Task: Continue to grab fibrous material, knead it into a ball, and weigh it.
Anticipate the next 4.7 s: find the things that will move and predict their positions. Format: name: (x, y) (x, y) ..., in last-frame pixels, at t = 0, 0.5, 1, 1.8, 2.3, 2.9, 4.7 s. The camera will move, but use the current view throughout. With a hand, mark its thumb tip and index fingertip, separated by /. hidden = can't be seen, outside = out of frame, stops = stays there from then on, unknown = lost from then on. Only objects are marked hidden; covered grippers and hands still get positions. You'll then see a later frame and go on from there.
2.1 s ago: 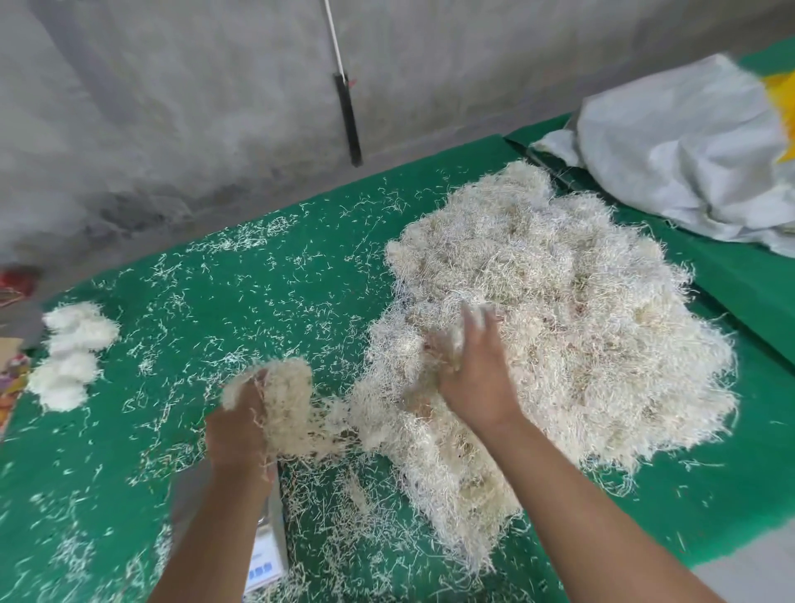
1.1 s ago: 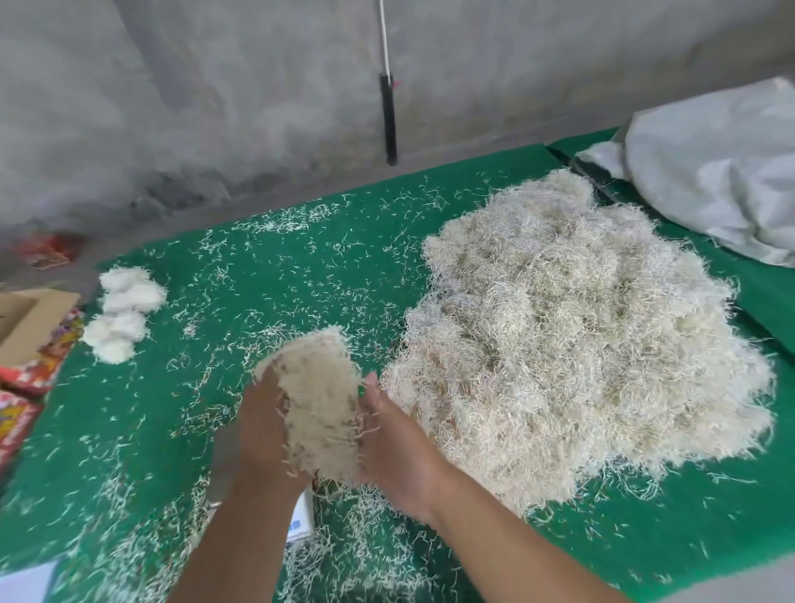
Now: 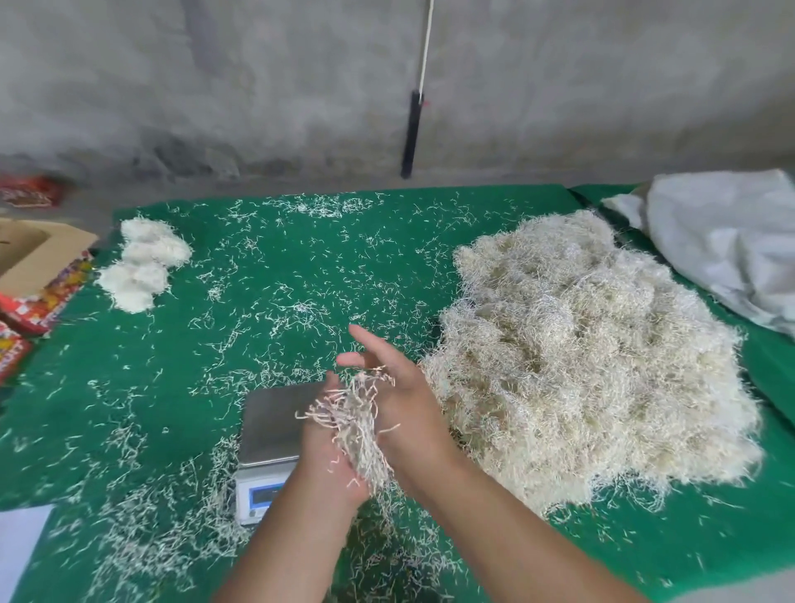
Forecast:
white fiber ball: (354, 423) (424, 393) (455, 395) (482, 394) (465, 382) (443, 367) (266, 381)
left hand: (345, 370)/(383, 380) (420, 395)/(449, 391) (441, 361)/(467, 377) (457, 367)/(469, 335) (528, 384)/(506, 343) (428, 346)/(447, 333) (265, 381)/(241, 368)
right hand: (357, 388)/(355, 330) (434, 398)/(413, 336) (443, 395)/(467, 344) (515, 340)/(476, 352) (471, 360)/(468, 358) (457, 322)/(407, 349) (323, 398)/(318, 412)

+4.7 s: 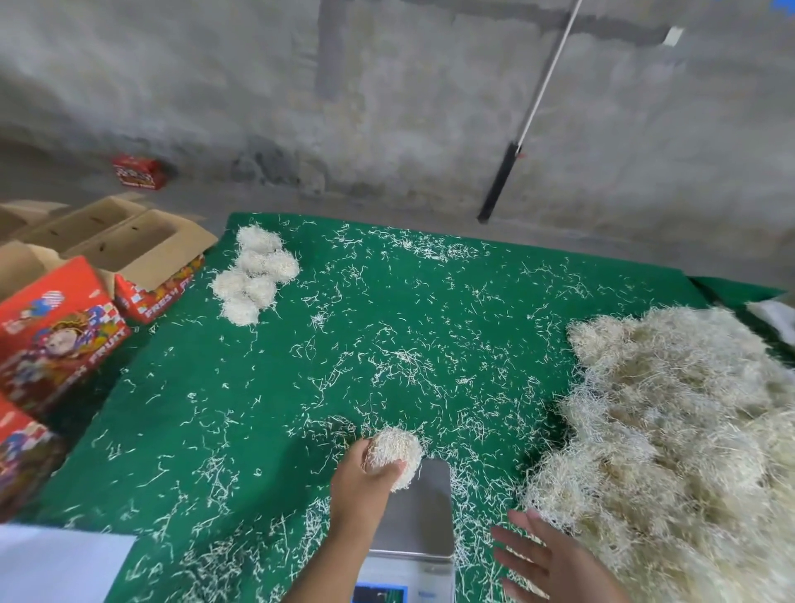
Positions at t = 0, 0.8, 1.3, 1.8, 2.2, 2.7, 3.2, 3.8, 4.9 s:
white fiber ball: (395, 456) (397, 492) (389, 482) (389, 482) (389, 482) (409, 514) outside outside (548, 554)
left hand: (401, 461)/(369, 434) (402, 492)/(377, 476) (322, 522)/(317, 513) (315, 536)/(314, 527) (360, 518)/(331, 496) (405, 539)/(417, 489) outside outside/(415, 569) (547, 513)/(534, 541)
right hand: (511, 530)/(489, 537) (515, 543)/(497, 542) (501, 561)/(483, 556) (493, 558)/(476, 556) (519, 584)/(502, 578) (529, 598)/(509, 592) outside/(494, 599) outside (592, 591)/outside

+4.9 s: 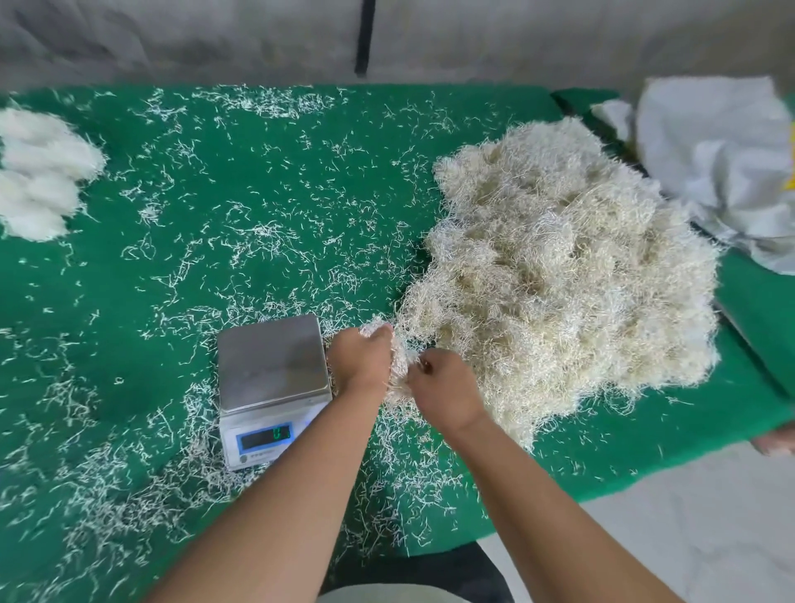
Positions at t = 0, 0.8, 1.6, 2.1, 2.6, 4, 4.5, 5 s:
white fiber ball: (388, 354) (248, 335) (403, 368) (369, 389) (337, 329) hidden hidden hidden
left hand: (387, 324)/(374, 348) (239, 303)/(226, 325) (407, 378)/(409, 370) (347, 368)/(358, 374) (237, 425)/(253, 425) unknown
right hand: (418, 368)/(418, 385) (549, 305)/(555, 305) (403, 346)/(349, 368) (376, 375)/(340, 391) (316, 335)/(345, 318) unknown

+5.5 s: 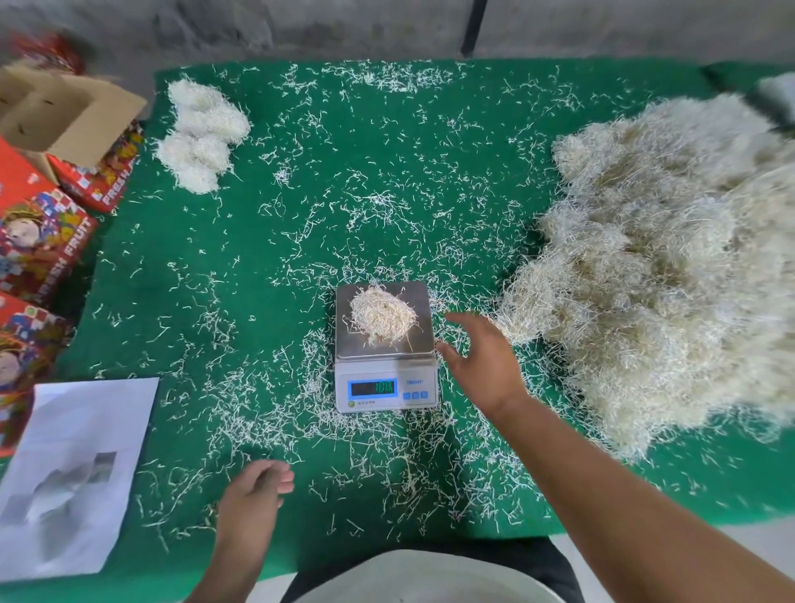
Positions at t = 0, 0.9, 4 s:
white fiber ball: (381, 316) (379, 311) (133, 209)
left hand: (278, 470)/(289, 470) (394, 342)/(353, 284) (206, 331)/(207, 328)
right hand: (443, 346)/(449, 316) (485, 400)/(486, 371) (190, 249)/(206, 249)

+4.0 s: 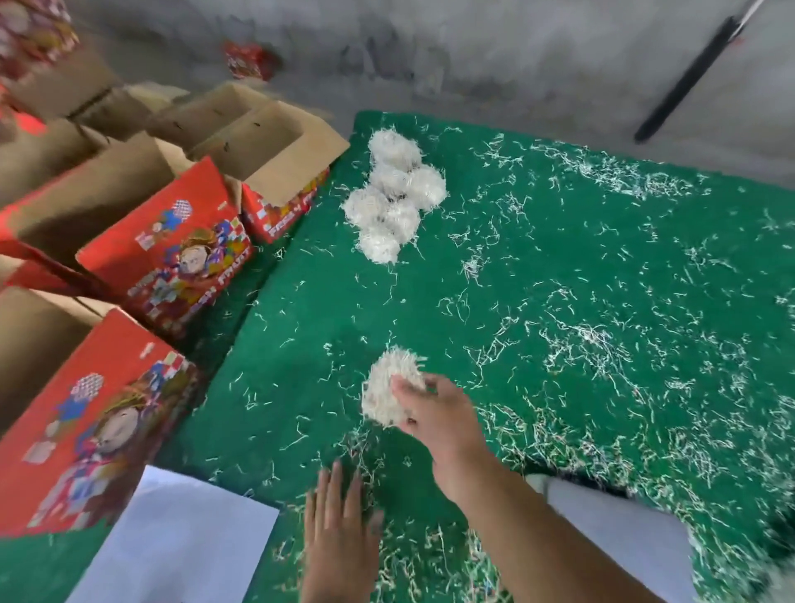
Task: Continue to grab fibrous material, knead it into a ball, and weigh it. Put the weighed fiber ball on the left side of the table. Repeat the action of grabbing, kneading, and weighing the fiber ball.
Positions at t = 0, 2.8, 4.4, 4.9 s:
white fiber ball: (393, 388) (352, 276) stops
left hand: (365, 493)/(353, 462) outside unknown
right hand: (390, 386)/(404, 384) outside outside unknown

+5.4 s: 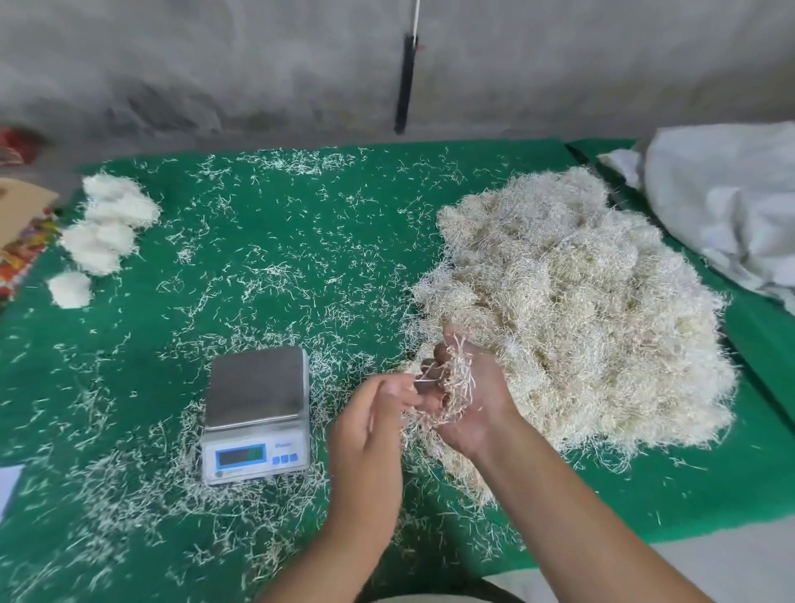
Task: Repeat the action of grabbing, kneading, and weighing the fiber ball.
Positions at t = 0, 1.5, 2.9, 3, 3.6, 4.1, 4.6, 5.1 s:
white fiber ball: (452, 379) hidden (254, 374) stops
small tuft of white fibers: hidden hidden hidden hidden hidden (375, 411) (399, 407) (348, 458)
left hand: (393, 380)/(419, 377) (355, 423)/(367, 424) (172, 402)/(174, 388) (174, 402)/(177, 389) (195, 392)/(196, 381) (384, 435)/(360, 397) (380, 429)/(384, 411) (338, 454)/(346, 466)
right hand: (436, 332)/(437, 354) (379, 413)/(358, 454) (364, 445)/(355, 458) (360, 444)/(351, 456) (374, 459)/(366, 462) (416, 476)/(405, 477) (416, 448)/(413, 467) (369, 417)/(353, 429)

